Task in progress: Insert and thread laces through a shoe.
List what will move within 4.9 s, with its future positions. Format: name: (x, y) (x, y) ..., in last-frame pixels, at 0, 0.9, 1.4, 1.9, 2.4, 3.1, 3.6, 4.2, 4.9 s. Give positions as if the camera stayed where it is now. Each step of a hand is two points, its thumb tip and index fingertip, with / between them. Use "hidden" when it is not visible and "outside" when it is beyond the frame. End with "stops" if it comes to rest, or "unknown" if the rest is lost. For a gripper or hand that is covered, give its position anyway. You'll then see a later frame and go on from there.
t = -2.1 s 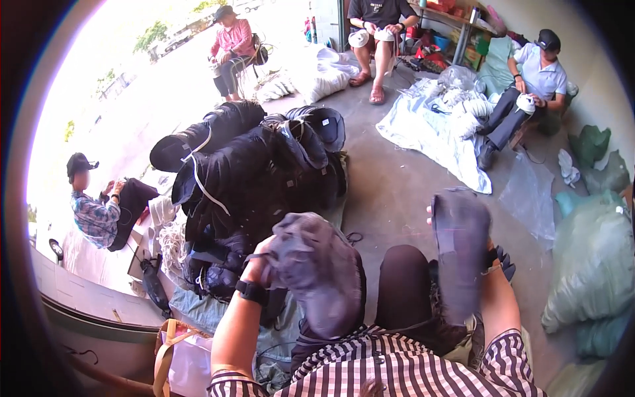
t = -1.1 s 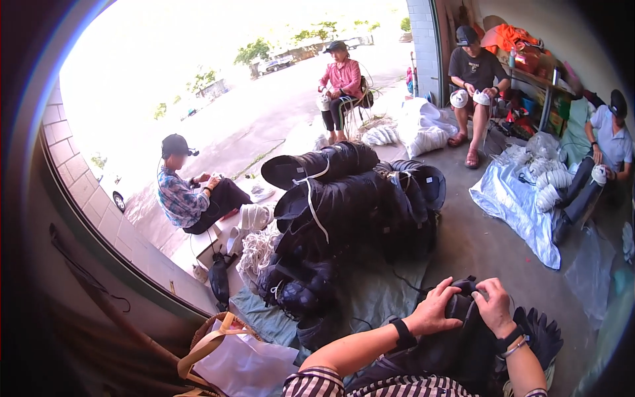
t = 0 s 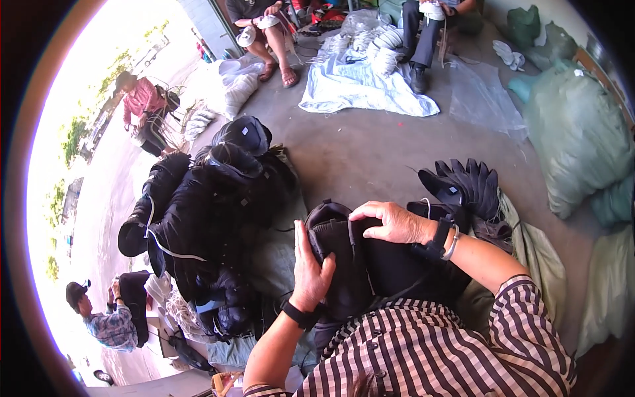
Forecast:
dark flat shoelace: hidden (373, 299) (372, 248) (394, 245) (381, 265) (359, 260) (352, 270) stops
left hand: (333, 259)/(301, 223) (348, 302)/(346, 276) (300, 287)/(306, 295) (330, 286)/(332, 290) (378, 272)/(377, 269) (369, 298)/(371, 294) (342, 271)/(328, 276) stops
right hand: (365, 233)/(354, 221) (393, 296)/(393, 289) (464, 181)/(463, 178) (469, 183)/(468, 177) (381, 272)/(369, 265) (361, 244)/(364, 244) (362, 265)/(367, 263) (364, 273)/(365, 269) (364, 270)/(367, 268)

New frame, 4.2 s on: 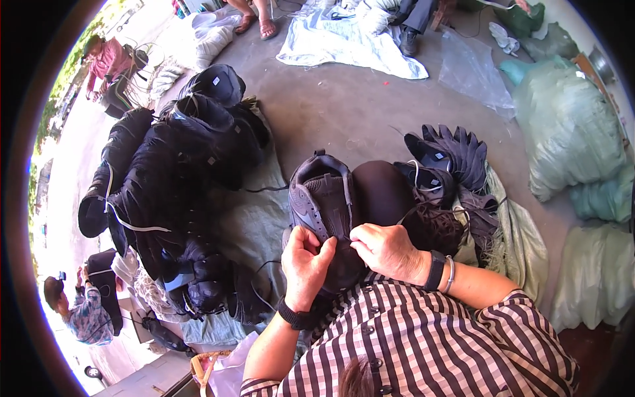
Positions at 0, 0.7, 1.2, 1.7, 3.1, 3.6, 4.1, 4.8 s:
dark flat shoelace: (342, 242) (344, 240) (344, 245) (343, 236) (321, 258) (327, 263) (325, 256) (348, 244)
left hand: (331, 240)/(313, 246) (333, 241)/(314, 246) (329, 251)/(318, 248) (331, 251)/(331, 235) (124, 344)/(125, 340) outside (140, 295)/(139, 286) (341, 223)/(337, 219)
right hand: (355, 243)/(357, 239) (355, 239)/(358, 237) (353, 241)/(357, 235) (351, 237)/(351, 233) (528, 133)/(523, 127) (473, 105)/(476, 68) (499, 160)/(496, 155) (357, 244)/(358, 246)

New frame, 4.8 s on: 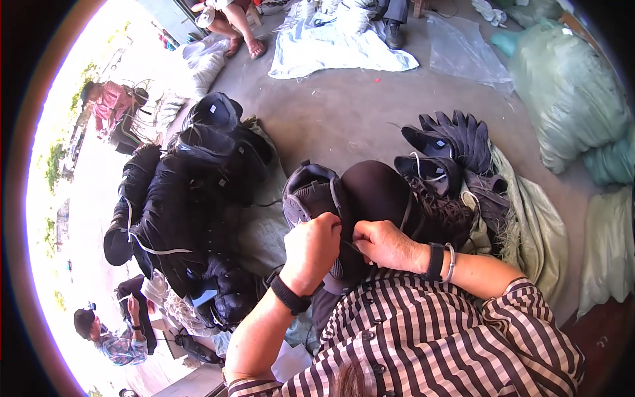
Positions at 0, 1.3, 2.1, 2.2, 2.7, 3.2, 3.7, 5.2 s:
dark gray sneaker upper: (319, 216) (324, 219) (321, 219) (322, 216) (317, 216) (323, 207) (318, 205) (329, 226)
left hand: (337, 225)/(334, 222) (340, 238)/(340, 239) (344, 240)/(339, 238) (342, 242)/(338, 240) (344, 245)/(344, 240) (343, 225)/(342, 222) (345, 226)/(343, 226) (319, 252)/(324, 256)
right hand: (357, 243)/(358, 245) (356, 242)/(359, 246) (348, 243)/(354, 247) (347, 243)/(353, 245) (351, 242)/(343, 225) (359, 236)/(355, 229) (356, 231)/(362, 227) (362, 244)/(369, 250)

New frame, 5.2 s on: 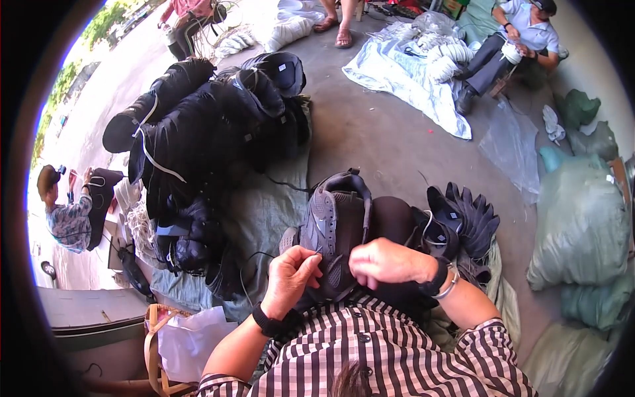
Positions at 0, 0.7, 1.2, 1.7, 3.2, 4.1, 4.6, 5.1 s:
dark gray sneaker upper: (335, 236) (338, 230) (338, 230) (338, 217) (334, 236) (338, 226) (357, 241) (357, 241)
dark flat shoelace: (335, 258) (334, 256) (344, 254) hidden (344, 203) (386, 226) (393, 224) (405, 220)
left hand: (315, 255)/(317, 261) (325, 260)/(320, 266) (335, 256)/(328, 261) (331, 247)/(332, 234) (340, 204)/(346, 205) (344, 272)/(340, 223) (361, 209)/(368, 197) (391, 226)/(388, 239)
right hand: (358, 268)/(359, 276) (338, 242)/(334, 252) (346, 248)/(340, 251) (340, 251)/(339, 248) (354, 183)/(338, 191) (576, 86)/(567, 74) unknown

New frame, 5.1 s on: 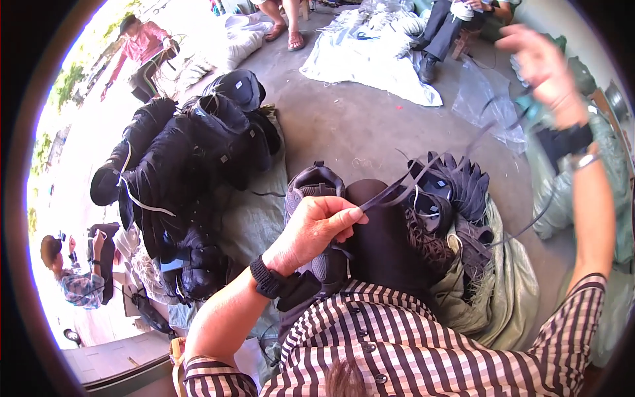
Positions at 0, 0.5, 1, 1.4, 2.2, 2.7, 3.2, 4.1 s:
dark flat shoelace: (382, 198) (341, 232) (345, 235) (348, 237) (351, 235) (341, 244) (335, 226) (345, 197)
left hand: (369, 207)/(372, 221) (309, 239)/(303, 236) (322, 252)/(311, 246) (322, 253)/(313, 248) (330, 260)/(317, 250) (311, 258)/(299, 257) (337, 281)/(295, 230) (314, 261)/(298, 222)
right hand: (560, 67)/(547, 45) (373, 233)/(367, 240) (356, 260)/(364, 256) (368, 239)/(363, 232) (358, 254)/(362, 251) (350, 256)/(354, 252) (345, 176)/(353, 189) (334, 171)/(355, 169)

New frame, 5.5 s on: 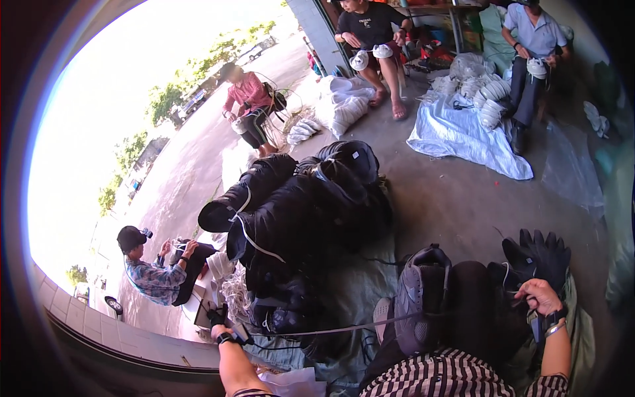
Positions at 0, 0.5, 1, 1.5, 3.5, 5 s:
dark gray sneaker upper: (423, 300) (423, 300) (423, 300) (423, 300) (426, 278) (418, 300)
dark flat shoelace: (412, 317) (414, 311) (422, 313) (421, 312) hidden (417, 303)
left hand: (189, 340)/(191, 342) (293, 280)/(291, 268) (392, 312)/(393, 319) (398, 310)/(398, 314) (443, 289)/(440, 287) (196, 269)/(200, 265)
right hand: (524, 285)/(524, 291) (479, 266)/(480, 268) (445, 311)/(448, 313) (439, 306)/(446, 302) (450, 308)/(448, 303) (619, 235)/(617, 231)

